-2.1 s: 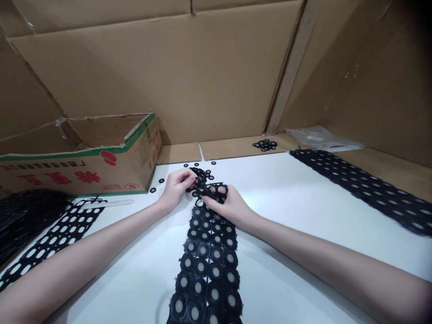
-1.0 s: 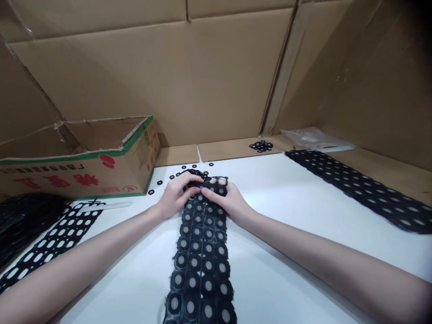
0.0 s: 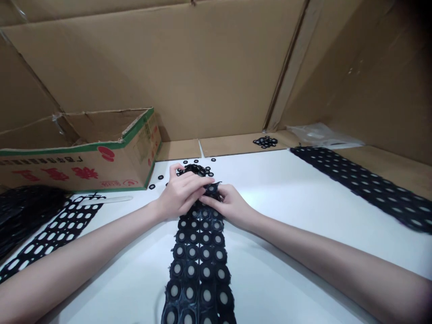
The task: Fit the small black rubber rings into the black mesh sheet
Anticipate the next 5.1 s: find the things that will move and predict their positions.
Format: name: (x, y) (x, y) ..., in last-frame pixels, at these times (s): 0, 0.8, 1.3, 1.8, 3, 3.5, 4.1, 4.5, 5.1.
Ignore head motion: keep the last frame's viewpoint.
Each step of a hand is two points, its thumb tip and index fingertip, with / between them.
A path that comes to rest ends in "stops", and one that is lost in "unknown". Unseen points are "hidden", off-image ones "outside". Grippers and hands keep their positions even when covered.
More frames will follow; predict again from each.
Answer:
left hand: (200, 189)/(213, 185) (204, 187)/(210, 191) (199, 172)/(201, 181) (186, 164)/(187, 167) (203, 183)/(198, 193) (205, 185)/(204, 192) (195, 169)/(191, 177) (182, 163)/(183, 164) (204, 189)/(206, 187)
right hand: (198, 198)/(207, 205) (197, 198)/(221, 206) (200, 197)/(216, 206) (200, 198)/(212, 205) (201, 197)/(214, 205) (201, 197)/(215, 204) (200, 197)/(211, 203) (200, 204)/(206, 202) (200, 198)/(203, 192)

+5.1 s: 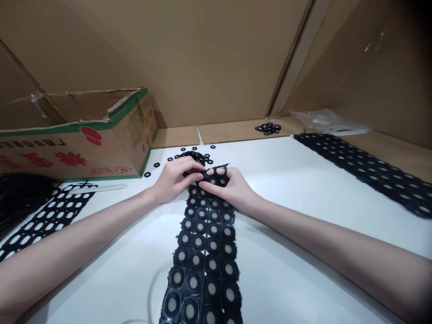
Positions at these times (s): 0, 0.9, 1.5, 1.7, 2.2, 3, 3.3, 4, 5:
left hand: (203, 175)/(205, 173) (185, 151)/(184, 160) (199, 171)/(202, 170) (202, 176)/(203, 173) (204, 173)/(205, 164) (202, 170)/(203, 165) (201, 173)/(204, 163) (199, 170)/(202, 160) (182, 152)/(187, 149)
right hand: (198, 186)/(202, 179) (200, 188)/(206, 184) (202, 179)/(206, 176) (202, 180)/(207, 178) (198, 185)/(206, 182) (205, 179)/(212, 155) (204, 178)/(219, 139) (205, 183)/(208, 141) (205, 178)/(215, 145)

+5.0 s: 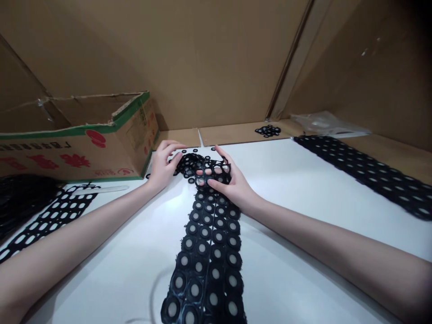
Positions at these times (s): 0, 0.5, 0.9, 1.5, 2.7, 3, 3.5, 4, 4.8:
left hand: (183, 154)/(188, 151) (195, 166)/(199, 166) (204, 179)/(207, 175) (188, 159)/(189, 155) (207, 181)/(209, 176) (204, 171)/(203, 180) (185, 155)/(188, 153) (213, 186)/(219, 176) (180, 152)/(182, 151)
right hand: (206, 179)/(215, 147) (204, 181)/(215, 148) (202, 186)/(214, 147) (204, 188)/(209, 146) (204, 184)/(212, 145) (205, 186)/(205, 146) (205, 185)/(209, 144) (208, 187)/(210, 146) (207, 188)/(206, 150)

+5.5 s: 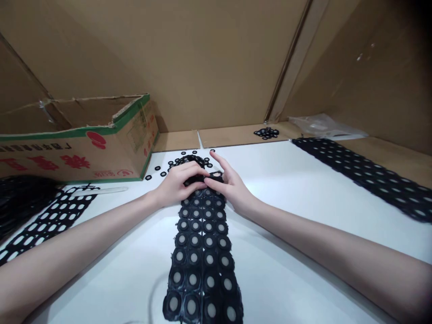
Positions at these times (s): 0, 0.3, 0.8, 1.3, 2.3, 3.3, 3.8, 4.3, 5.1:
black rubber sheet of molded rings: (203, 236) (200, 230) (200, 232) (200, 233) (200, 232) (201, 232) (201, 233) (202, 232) (207, 226)
left hand: (206, 184)/(210, 179) (200, 170)/(204, 170) (209, 187)/(211, 183) (201, 169)/(200, 178) (194, 164)/(202, 163) (200, 170)/(205, 171) (203, 174)/(207, 176) (187, 156)/(190, 164) (203, 174)/(207, 170)
right hand: (204, 178)/(210, 152) (202, 183)/(207, 153) (209, 190)/(199, 153) (205, 190)/(198, 153) (202, 187)/(205, 153) (203, 188)/(203, 154) (204, 188)/(202, 155) (204, 189)/(199, 156) (205, 183)/(207, 156)

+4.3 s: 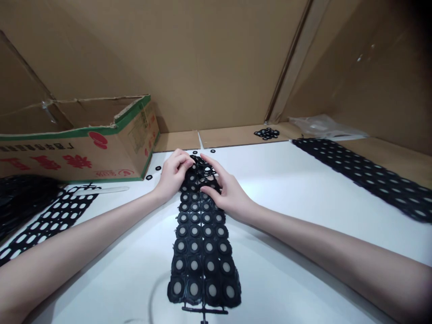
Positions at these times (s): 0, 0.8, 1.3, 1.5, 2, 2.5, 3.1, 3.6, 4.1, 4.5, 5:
black rubber sheet of molded rings: (203, 231) (207, 226) (207, 227) (207, 228) (206, 228) (208, 228) (208, 227) (208, 227) (208, 227) stops
left hand: (188, 156)/(190, 165) (203, 174)/(207, 171) (204, 176)/(208, 178) (203, 174)/(205, 177) (177, 152)/(181, 156) (204, 180)/(204, 172) (202, 178)/(204, 175) (202, 177)/(196, 177) (200, 175)/(202, 165) (199, 175)/(198, 170) (203, 180)/(202, 175)

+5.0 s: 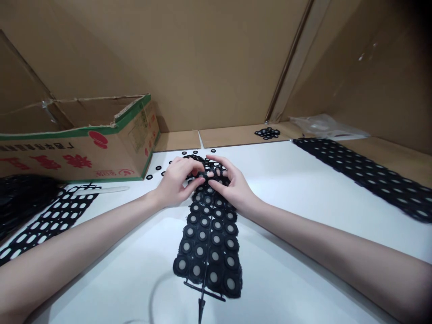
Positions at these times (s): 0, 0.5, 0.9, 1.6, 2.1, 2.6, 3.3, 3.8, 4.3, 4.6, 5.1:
black rubber sheet of molded rings: (211, 225) (210, 225) (210, 225) (210, 225) (208, 223) (204, 214) stops
left hand: (204, 180)/(202, 174) (201, 175)/(204, 172) (199, 173)/(201, 173) (179, 155)/(183, 154) (201, 175)/(205, 173) (200, 173)/(207, 170) (199, 165)/(201, 172) (184, 158)/(190, 154) (203, 176)/(207, 178) (203, 175)/(205, 178) (180, 152)/(183, 159)
right hand: (209, 182)/(206, 157) (209, 184)/(201, 160) (209, 184)/(200, 161) (208, 183)/(205, 158) (208, 183)/(208, 156) (207, 181)/(212, 149) (208, 188)/(199, 152) (206, 182)/(208, 153) (206, 183)/(207, 152) (207, 185)/(204, 152) (208, 188)/(200, 154)

